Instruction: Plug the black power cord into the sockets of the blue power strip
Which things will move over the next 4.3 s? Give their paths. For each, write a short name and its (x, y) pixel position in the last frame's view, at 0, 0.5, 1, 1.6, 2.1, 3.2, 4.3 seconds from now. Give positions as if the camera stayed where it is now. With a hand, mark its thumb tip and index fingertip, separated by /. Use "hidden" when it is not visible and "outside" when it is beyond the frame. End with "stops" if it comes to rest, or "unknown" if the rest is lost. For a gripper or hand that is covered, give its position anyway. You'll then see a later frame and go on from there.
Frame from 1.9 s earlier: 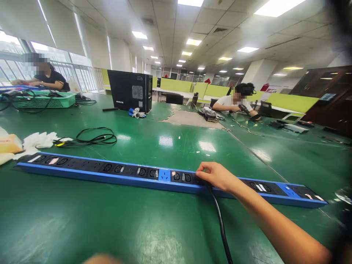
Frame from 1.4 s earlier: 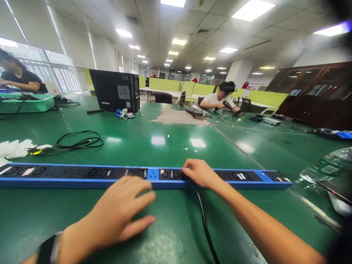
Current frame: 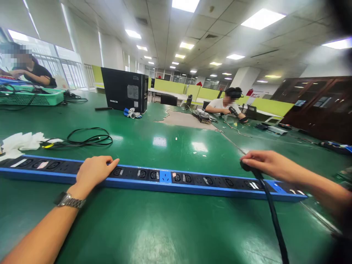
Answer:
black power cord: (271, 201) (176, 208) (222, 208) (220, 213) (270, 214) (159, 212) (125, 207)
left hand: (118, 159)/(111, 168) (117, 159)/(111, 168) (117, 158)/(111, 168) (117, 159)/(111, 168) (117, 158)/(110, 167) (152, 179)/(157, 161) (128, 173)/(130, 165)
right hand: (235, 162)/(237, 167) (164, 168)/(163, 172) (200, 165)/(202, 171) (198, 169)/(200, 174) (236, 168)/(237, 173) (177, 175)/(170, 164) (172, 199)/(166, 202)

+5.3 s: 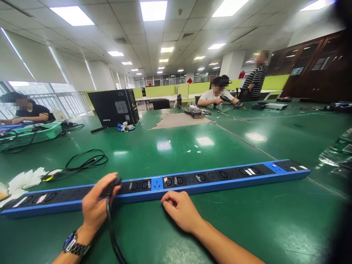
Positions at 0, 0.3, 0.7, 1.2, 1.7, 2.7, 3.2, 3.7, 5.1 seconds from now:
black power cord: (109, 216) (144, 213) (159, 220) (159, 216) (221, 207) (210, 211) (177, 210) (155, 218) (278, 206)
left hand: (118, 186)/(115, 175) (152, 180)/(150, 170) (158, 186)/(161, 178) (150, 192)/(154, 176) (156, 194)/(154, 176) (162, 192)/(160, 175) (167, 168)/(166, 158) (157, 185)/(161, 176) (157, 194)/(156, 166)
right hand: (165, 204)/(161, 207) (165, 204)/(161, 207) (165, 205)/(160, 209) (155, 189)/(155, 177) (194, 176)/(193, 170) (185, 184)/(190, 166) (189, 190)/(192, 169) (188, 191)/(192, 169) (242, 170)/(236, 167)

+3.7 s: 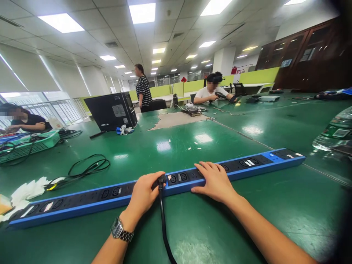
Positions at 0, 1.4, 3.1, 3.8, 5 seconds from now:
black power cord: (163, 216) (280, 194) (277, 185) (164, 215) (210, 189)
left hand: (162, 183)/(165, 174) (163, 192)/(159, 165) (236, 154)/(237, 146) (157, 185)/(163, 175) (166, 195)/(159, 166)
right hand: (193, 187)/(194, 166) (243, 162)/(237, 160) (234, 172)/(235, 156) (209, 186)/(209, 164) (188, 173)/(188, 169)

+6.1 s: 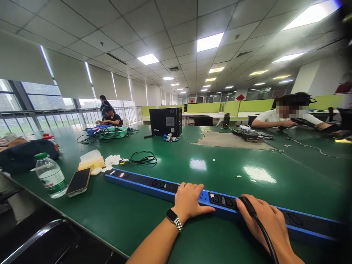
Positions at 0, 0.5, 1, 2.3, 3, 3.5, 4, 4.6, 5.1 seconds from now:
black power cord: (263, 230) (266, 239) (266, 240) (267, 247) (183, 214) (203, 228) (181, 213) (163, 213) (187, 220)
left hand: (217, 213)/(204, 187) (212, 206)/(204, 183) (211, 205)/(204, 183) (246, 214)/(247, 194) (193, 178)/(191, 172) (206, 194)/(209, 185) (179, 173)/(174, 166) (175, 185)/(174, 180) (197, 190)/(196, 182)
right hand: (236, 200)/(238, 200) (235, 198)/(241, 193) (233, 199)/(241, 191) (247, 214)/(250, 198) (243, 216)/(249, 197) stops

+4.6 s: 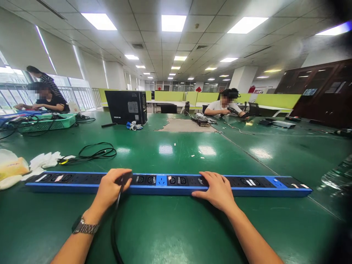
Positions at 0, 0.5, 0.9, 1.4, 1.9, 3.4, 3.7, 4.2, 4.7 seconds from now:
black power cord: (115, 214) (142, 213) (165, 215) (163, 215) (178, 220) (209, 213) (209, 212) (215, 207) (159, 213)
left hand: (131, 178)/(131, 172) (154, 178)/(154, 170) (165, 181)/(166, 173) (162, 188)/(160, 174) (174, 189)/(174, 181) (178, 190)/(181, 181) (196, 186)/(202, 174) (195, 164)/(204, 158) (158, 179)/(160, 169)
right hand: (193, 190)/(198, 173) (193, 190)/(198, 173) (193, 190)/(199, 173) (188, 188)/(190, 175) (170, 196)/(174, 176) (192, 183)/(193, 174) (199, 186)/(200, 175) (197, 187)/(202, 176) (195, 188)/(202, 175)

